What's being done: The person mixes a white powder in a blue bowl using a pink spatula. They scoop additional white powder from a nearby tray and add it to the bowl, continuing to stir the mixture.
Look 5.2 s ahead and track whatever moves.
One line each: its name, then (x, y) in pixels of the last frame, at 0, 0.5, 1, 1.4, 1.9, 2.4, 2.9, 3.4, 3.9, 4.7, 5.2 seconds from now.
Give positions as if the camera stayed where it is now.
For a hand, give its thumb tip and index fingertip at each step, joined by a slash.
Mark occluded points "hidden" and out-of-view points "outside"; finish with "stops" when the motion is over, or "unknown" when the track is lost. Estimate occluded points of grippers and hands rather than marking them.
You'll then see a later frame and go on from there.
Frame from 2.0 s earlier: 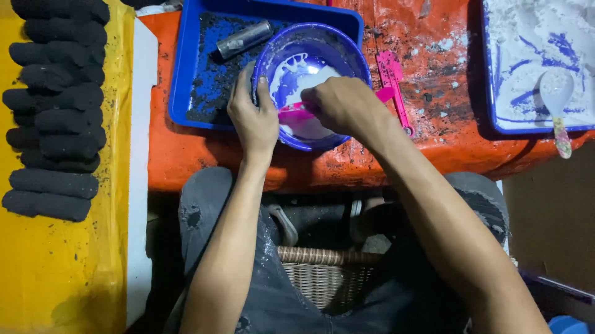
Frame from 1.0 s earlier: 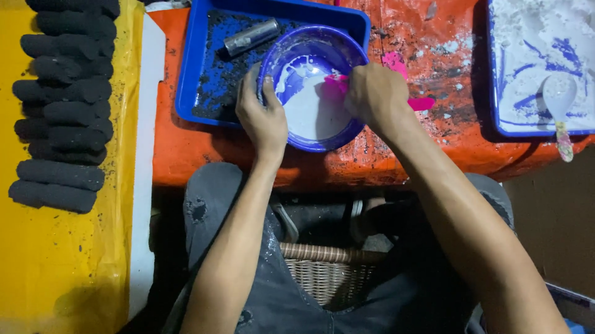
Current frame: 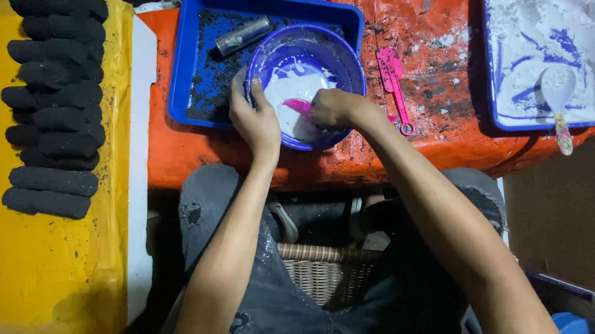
pink plastic scoop spatula: (310, 109) (300, 104) (311, 94) (340, 63) (337, 61) (340, 61) (336, 66) (333, 63) (335, 58) (330, 67) (334, 69)
right hand: (310, 124)/(319, 126) (295, 114)/(299, 122) (316, 104)/(311, 108) (348, 60)/(347, 64) (335, 58)/(334, 60) (317, 67)/(342, 77) (340, 61)/(341, 68) (312, 62)/(340, 82) (319, 60)/(324, 47) (306, 64)/(335, 74) (297, 78)/(334, 74)

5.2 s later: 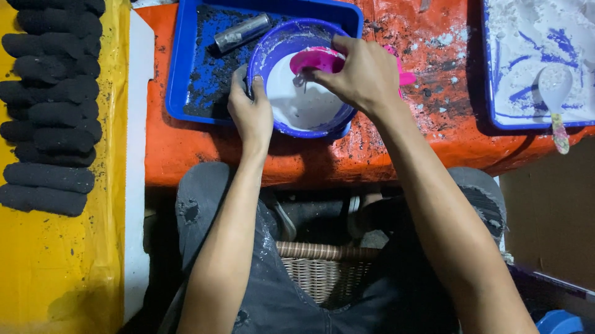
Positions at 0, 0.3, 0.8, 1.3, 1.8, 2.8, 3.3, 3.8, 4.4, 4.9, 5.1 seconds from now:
pink plastic scoop spatula: (333, 65) (333, 62) (324, 59) (323, 57) (314, 70) (319, 70) (312, 66) (310, 71) (342, 63) (324, 78) (318, 80)
right hand: (295, 74)/(332, 71) (316, 74)/(331, 53) (323, 68)/(331, 38) (339, 63)/(323, 54) (313, 83)/(313, 76) (323, 59)/(336, 77) (317, 77)/(316, 75) (310, 80)/(311, 77) (332, 52)/(347, 49) (325, 70)/(334, 91) (323, 85)/(342, 88)

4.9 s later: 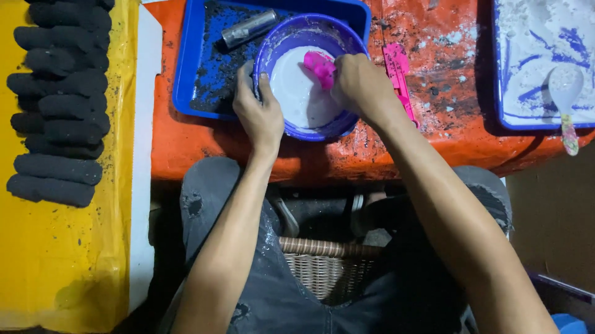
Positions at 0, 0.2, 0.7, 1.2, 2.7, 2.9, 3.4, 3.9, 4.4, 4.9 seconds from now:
pink plastic scoop spatula: (330, 74) (324, 76) (309, 92) (310, 101) (332, 99) (324, 102) (311, 101) (318, 88) (335, 65) (336, 68)
right hand: (332, 66)/(340, 87) (330, 81)/(348, 85) (314, 103)/(315, 103) (314, 102)/(321, 106) (330, 109)/(335, 110) (328, 116)/(329, 119) (312, 114)/(312, 120) (320, 96)/(320, 105) (345, 70)/(349, 74) (323, 67)/(344, 79)

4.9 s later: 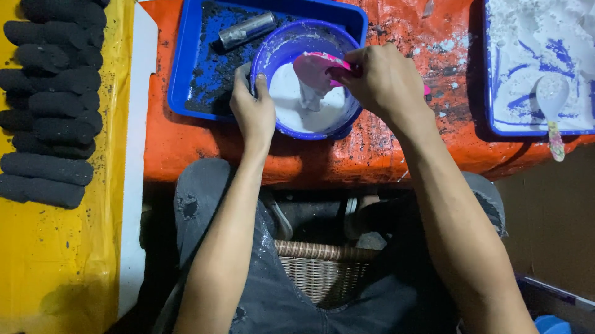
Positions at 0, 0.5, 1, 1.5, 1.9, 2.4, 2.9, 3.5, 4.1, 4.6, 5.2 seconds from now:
pink plastic scoop spatula: (337, 71) (336, 67) (329, 53) (320, 61) (314, 68) (312, 69) (306, 76) (303, 78) (307, 74) (310, 68) (313, 51)
right hand: (323, 70)/(344, 82) (342, 70)/(344, 80) (344, 63)/(328, 49) (336, 68)/(331, 78) (320, 70)/(328, 88) (327, 84)/(325, 85) (324, 85)/(309, 90) (324, 84)/(321, 98) (326, 91)/(316, 96) (325, 96)/(326, 92) (309, 91)/(314, 87)

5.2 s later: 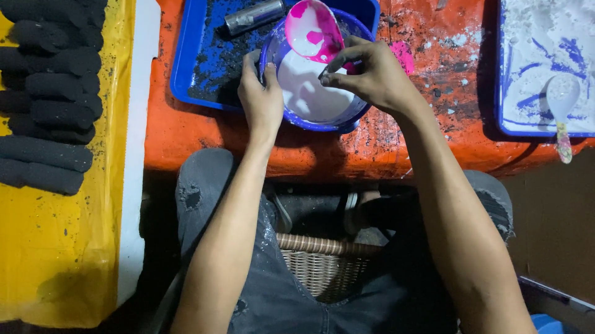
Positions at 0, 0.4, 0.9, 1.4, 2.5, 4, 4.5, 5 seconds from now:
pink plastic scoop spatula: (327, 40) (320, 57) (322, 52) (321, 69) (351, 72) (353, 66) (342, 92) (318, 100)
right hand: (321, 82)/(326, 78) (324, 72)/(322, 81) (327, 81)/(320, 70) (328, 81)/(325, 79) (330, 66)/(362, 74) (360, 56)/(372, 64) (344, 108)/(346, 112) (319, 120)/(317, 127)

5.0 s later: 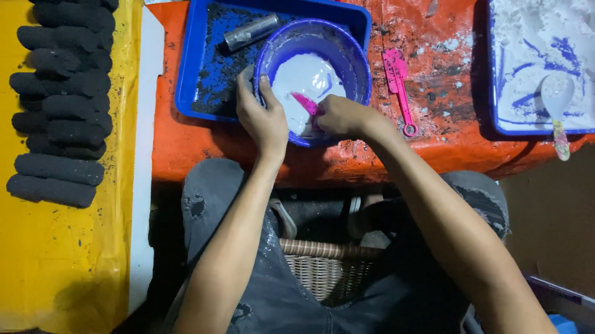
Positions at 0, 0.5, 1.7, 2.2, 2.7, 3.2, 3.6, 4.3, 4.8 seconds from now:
pink plastic scoop spatula: (314, 109) (317, 93) (328, 104) (312, 105) (321, 93) (338, 55) (345, 48) (352, 31) (354, 25)
left hand: (260, 76)/(257, 66) (261, 70)/(256, 55) (254, 73)/(252, 64) (253, 72)/(251, 63) (261, 70)/(255, 55) (257, 74)/(252, 64) stops
right hand: (316, 127)/(315, 134) (327, 79)/(325, 87) (333, 119)/(329, 122) (315, 121)/(311, 126) (319, 106)/(316, 118) (346, 64)/(343, 65) (359, 47)/(351, 44) (364, 34)/(365, 43) (364, 33)/(351, 5)

